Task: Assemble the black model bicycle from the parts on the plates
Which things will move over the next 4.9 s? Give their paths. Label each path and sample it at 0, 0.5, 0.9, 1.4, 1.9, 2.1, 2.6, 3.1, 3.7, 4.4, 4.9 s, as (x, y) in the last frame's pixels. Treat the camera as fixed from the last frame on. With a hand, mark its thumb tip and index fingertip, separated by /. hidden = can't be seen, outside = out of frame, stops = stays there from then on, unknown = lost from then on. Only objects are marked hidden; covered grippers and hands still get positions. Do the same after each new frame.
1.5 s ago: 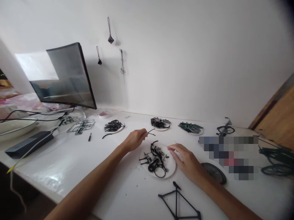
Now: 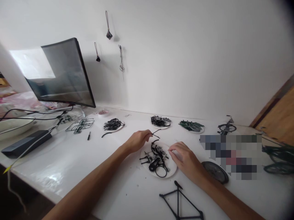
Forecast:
thin black forked rod: (156, 133) (156, 133) (156, 133) (156, 134) (156, 135) (156, 135) (156, 134) (155, 134) (153, 135) (156, 139) (157, 140)
left hand: (150, 135)/(152, 138) (151, 135)/(152, 139) (152, 135)/(152, 139) (151, 135)/(152, 139) (152, 136)/(153, 139) (152, 136)/(153, 139) (151, 136)/(151, 140) (151, 137)/(150, 141) (150, 138)/(149, 139) (155, 145)/(157, 144) (151, 145)/(157, 148)
right hand: (171, 151)/(170, 154) (169, 156)/(164, 153) (170, 155)/(165, 153) (170, 154)/(167, 153) (171, 152)/(168, 152) (171, 152)/(168, 152) (175, 149)/(173, 147) (176, 148)/(174, 149) (174, 151)/(172, 151) (171, 153)/(168, 153) (167, 159)/(164, 160)

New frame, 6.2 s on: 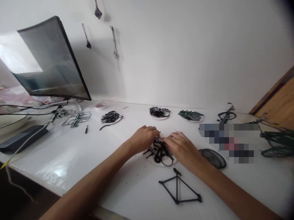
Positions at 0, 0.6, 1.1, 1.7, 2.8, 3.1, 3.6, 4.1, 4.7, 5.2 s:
white plate of black parts: (162, 152) (162, 152) (162, 152) (162, 152) (162, 152) (156, 153) (154, 142) stops
black model bicycle frame: (178, 188) (178, 188) (178, 188) (178, 188) (178, 188) (178, 188) (178, 188) (178, 188) (173, 175) (172, 175)
left hand: (154, 135)/(159, 138) (158, 137)/(159, 140) (164, 142)/(164, 142) (154, 137)/(163, 138) (165, 132)/(165, 133) (164, 133)/(170, 133) (168, 143)/(172, 144) (160, 141)/(169, 140) (167, 161)/(170, 163) (164, 162)/(166, 165)
right hand: (170, 143)/(161, 142) (168, 144)/(160, 140) (171, 143)/(166, 142) (166, 144)/(161, 144) (175, 162)/(176, 161) (176, 163)/(173, 161) (168, 151)/(164, 151) (181, 167)/(194, 166) (182, 172)/(186, 177) (181, 173)/(186, 177)

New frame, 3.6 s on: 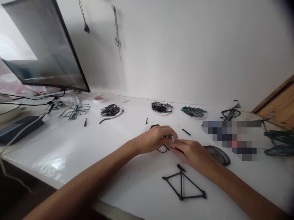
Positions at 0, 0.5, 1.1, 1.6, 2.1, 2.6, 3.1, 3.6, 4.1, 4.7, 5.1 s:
black model bicycle frame: (183, 184) (183, 184) (177, 172) (176, 172) (176, 173) (177, 174) (177, 176) (174, 173) (176, 175) (178, 176) (179, 174)
small silver bicycle part: (170, 137) (169, 136) hidden hidden (171, 159) (170, 155) stops
curved black mudguard: hidden hidden hidden hidden hidden (157, 127) (157, 127) (157, 127) (153, 124) (151, 126) (154, 125)
left hand: (173, 140)/(178, 140) (165, 137)/(174, 136) (173, 158)/(175, 160) (169, 159)/(170, 161) (170, 159)/(171, 161) (163, 140)/(159, 143) (154, 132)/(155, 134) (148, 123)/(150, 123) (151, 126)/(153, 124) (152, 124)/(155, 120) (153, 123)/(152, 120)
right hand: (172, 147)/(167, 147) (187, 164)/(201, 164) (187, 169)/(191, 174) (185, 169)/(190, 174) (184, 171)/(172, 165) (184, 171)/(172, 166) (184, 173)/(171, 165) (182, 172)/(170, 164) (181, 173)/(170, 169) (182, 171)/(170, 166) (184, 170)/(172, 165)

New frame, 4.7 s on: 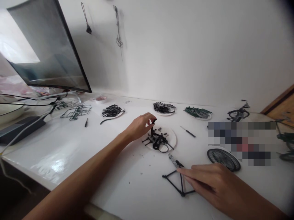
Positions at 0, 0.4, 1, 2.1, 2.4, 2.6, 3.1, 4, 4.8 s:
black model bicycle frame: (182, 182) (184, 180) (185, 177) (187, 178) (186, 178) (186, 178) (186, 178) (186, 178) (187, 186)
curved black mudguard: (153, 127) (156, 126) (162, 125) (195, 158) (194, 158) (192, 157) (169, 128) (181, 149) (181, 171)
left hand: (153, 124)/(156, 120) (154, 123)/(154, 121) (159, 124)/(156, 119) (185, 160)/(188, 161) (189, 165)/(185, 164) (188, 166)/(178, 174) (163, 132)/(168, 130) (187, 157)/(187, 152) (175, 171)/(180, 174)
right hand: (187, 176)/(174, 171) (189, 175)/(176, 170) (196, 162)/(185, 153) (198, 165)/(204, 182) (198, 164)/(204, 183) (196, 167)/(206, 184) (184, 147)/(178, 139) (185, 158)/(180, 160) (188, 176)/(181, 171)

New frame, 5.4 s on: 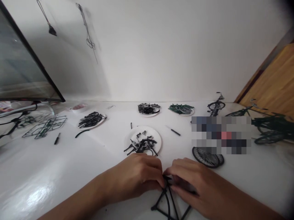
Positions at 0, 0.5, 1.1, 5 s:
black model bicycle frame: (172, 203) (171, 202) (171, 204) (170, 192)
curved black mudguard: (165, 195) (165, 193) (167, 197) (159, 174)
left hand: (165, 188)/(165, 190) (165, 184)/(162, 187) (164, 187)/(160, 190) (124, 125)/(123, 124)

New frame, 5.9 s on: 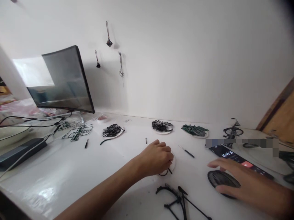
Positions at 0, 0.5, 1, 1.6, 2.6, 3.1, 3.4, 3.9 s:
black spoked model wheel: (223, 182) (208, 171) (199, 178) (192, 169) stops
left hand: (171, 161)/(168, 164) (166, 162)/(166, 165) (176, 163)/(181, 163) (187, 167)/(188, 167) (186, 168)/(186, 168) (185, 165)/(183, 167) (188, 166)/(184, 168) (189, 166)/(185, 168)
right hand: (216, 177)/(212, 160) (199, 168)/(196, 166) (196, 160)/(193, 159) (192, 167)/(184, 163) (192, 171)/(182, 163) stops

